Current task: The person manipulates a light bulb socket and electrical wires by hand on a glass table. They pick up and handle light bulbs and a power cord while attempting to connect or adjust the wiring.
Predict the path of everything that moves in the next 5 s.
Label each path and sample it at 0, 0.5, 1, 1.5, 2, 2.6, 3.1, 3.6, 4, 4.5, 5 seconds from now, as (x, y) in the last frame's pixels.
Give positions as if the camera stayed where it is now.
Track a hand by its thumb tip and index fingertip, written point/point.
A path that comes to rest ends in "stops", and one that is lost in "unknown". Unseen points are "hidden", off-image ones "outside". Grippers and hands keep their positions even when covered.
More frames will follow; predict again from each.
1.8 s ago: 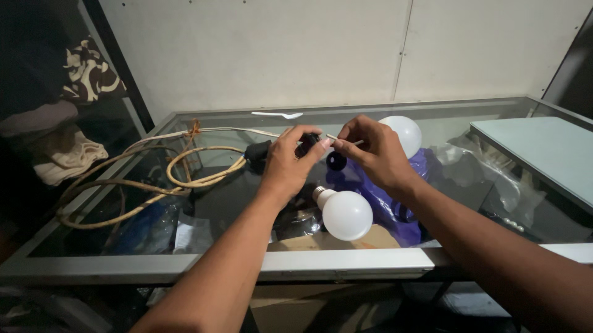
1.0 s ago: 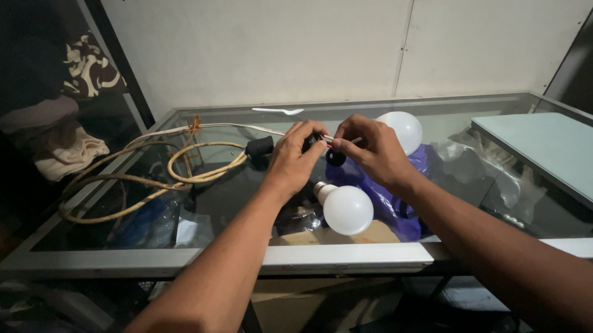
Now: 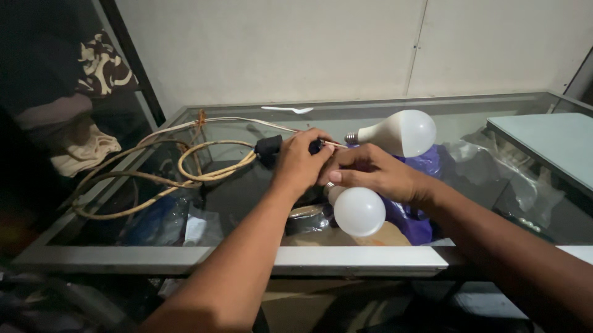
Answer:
small white light bulb: (358, 210) (358, 203) (370, 121) (354, 132) (351, 134) (352, 132) (348, 132) (348, 126) (346, 131) stops
black bulb socket: (316, 147) (319, 142) (306, 125) (310, 142) (308, 139) (306, 138) (303, 134) stops
left hand: (330, 147)/(328, 139) (336, 138)/(327, 134) (293, 109)/(300, 122) (322, 135)/(322, 131) (331, 140)/(328, 133) (328, 136)/(326, 132) (328, 136)/(321, 128) (322, 127)/(319, 129) (321, 125)/(318, 129) (317, 120)/(318, 128) (317, 121)/(317, 129)
right hand: (333, 178)/(326, 185) (351, 234)/(337, 186) (380, 117)/(376, 93) (357, 133)/(361, 113) (369, 123)/(367, 123) (361, 131)/(360, 116) (356, 135)/(359, 116) (361, 135)/(358, 107) (359, 128)/(357, 118) (355, 137)/(352, 107) (358, 132)/(357, 106)

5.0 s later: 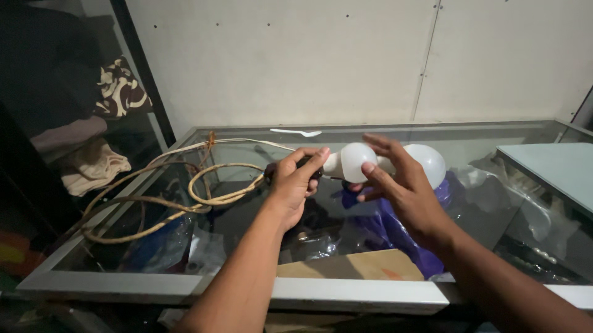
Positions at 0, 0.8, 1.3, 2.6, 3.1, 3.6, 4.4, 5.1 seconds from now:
right hand: (367, 165)/(365, 138) (361, 172)/(361, 140) (363, 169)/(363, 145) (361, 170)/(367, 143) (355, 182)/(360, 142) (372, 156)/(362, 153) (375, 156)/(361, 163) (360, 167)/(362, 153)

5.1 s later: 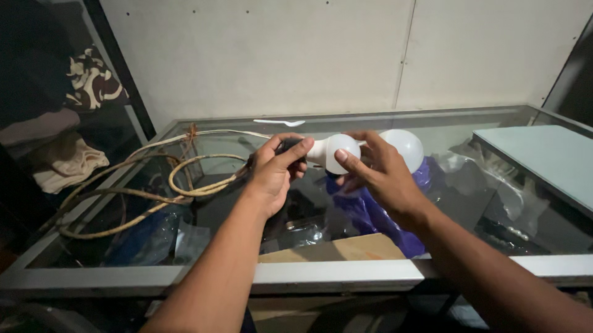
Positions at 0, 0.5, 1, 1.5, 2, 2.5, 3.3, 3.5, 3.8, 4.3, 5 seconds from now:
left hand: (308, 143)/(302, 140) (306, 138)/(302, 147) (307, 140)/(302, 145) (301, 132)/(299, 152) (305, 136)/(301, 153) (299, 132)/(295, 150) (306, 137)/(303, 147) (301, 132)/(297, 153) (302, 131)/(300, 149) (305, 139)/(307, 149) (300, 131)/(304, 153)
right hand: (338, 153)/(341, 140) (334, 174)/(338, 126) (337, 160)/(342, 129) (334, 178)/(336, 134) (344, 153)/(347, 144) (333, 166)/(340, 139) (344, 146)/(342, 152) (333, 165)/(338, 135) (341, 153)/(344, 135) (343, 153)/(346, 130) (338, 161)/(345, 132)

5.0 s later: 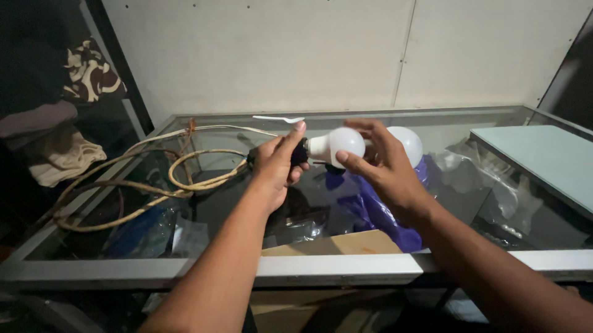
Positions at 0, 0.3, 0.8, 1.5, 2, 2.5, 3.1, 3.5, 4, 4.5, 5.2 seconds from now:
small white light bulb: (338, 147) (338, 154) (339, 153) (341, 161) (341, 161) (344, 156) (356, 141) (384, 123) (354, 150) (368, 135) (345, 171)
black bulb socket: (298, 152) (298, 154) (297, 152) (297, 155) (296, 151) (298, 148) (286, 148) (284, 157) (287, 154) (319, 165) (272, 150)
round black socket cap: (335, 168) (335, 168) (335, 168) (335, 168) (335, 168) (335, 168) (335, 168) (335, 168) (335, 168) (335, 168) (294, 150)
left hand: (301, 124)/(304, 147) (302, 125)/(300, 147) (300, 125)/(302, 147) (301, 124)/(303, 144) (298, 123)/(293, 145) (296, 122)/(296, 143) (285, 124)/(290, 145) (292, 139)/(283, 139) (307, 142)/(308, 139) (339, 174)/(334, 152) (291, 147)/(283, 145)
right hand: (339, 154)/(346, 126) (336, 163)/(346, 128) (340, 175)/(344, 130) (343, 180)/(332, 141) (335, 184)/(334, 141) (336, 180)/(334, 132) (341, 160)/(360, 121) (373, 123)/(388, 113) (340, 166)/(351, 129) (355, 136)/(380, 121) (337, 181)/(344, 154)

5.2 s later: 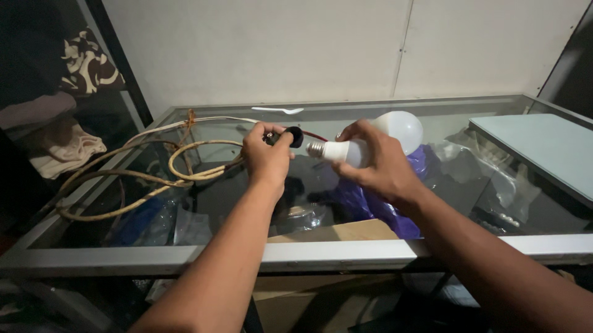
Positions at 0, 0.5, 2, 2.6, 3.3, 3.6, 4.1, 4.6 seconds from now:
small white light bulb: (345, 154) (333, 179) stops
black bulb socket: (272, 139) (282, 141) (277, 129) (296, 136) (299, 135) (299, 133) (301, 137) (304, 140)
round black socket cap: (294, 137) (302, 149) (310, 157) stops
left hand: (292, 135)/(283, 133) (298, 145)/(291, 139) (306, 131)/(293, 128) (305, 142)/(297, 129) (314, 135)/(307, 129) (312, 132)/(305, 127) (292, 126)/(309, 125) (299, 121)/(313, 128)
right hand: (338, 168)/(344, 141) (346, 139)/(340, 146) (336, 123)/(342, 121) (326, 134)/(328, 128) (326, 136)/(330, 132) (326, 140)/(326, 135) (336, 136)/(333, 126) (327, 138)/(327, 129)

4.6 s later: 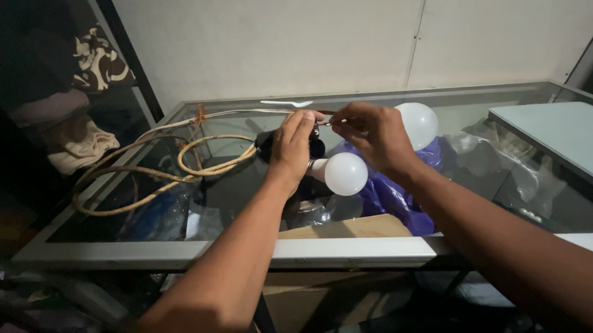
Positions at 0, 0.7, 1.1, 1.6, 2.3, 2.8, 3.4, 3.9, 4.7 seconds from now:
black bulb socket: (312, 132) (309, 133) (309, 130) (316, 134) (317, 137) (318, 135) (316, 132) (313, 129) (288, 124)
left hand: (308, 113)/(322, 119) (321, 116)/(324, 117) (302, 107)/(319, 116) (315, 118)/(328, 121) (315, 121)/(328, 124) (318, 118)/(330, 122) (315, 115)/(327, 122) (325, 119)/(327, 120) (275, 104)/(290, 114)
right hand: (336, 129)/(336, 121) (340, 133)/(334, 126) (345, 124)/(342, 118) (343, 124)/(342, 118) (345, 120)/(345, 114) (341, 125)/(340, 118) (339, 129)/(333, 124) (336, 129)/(332, 121) (342, 118)/(346, 113)

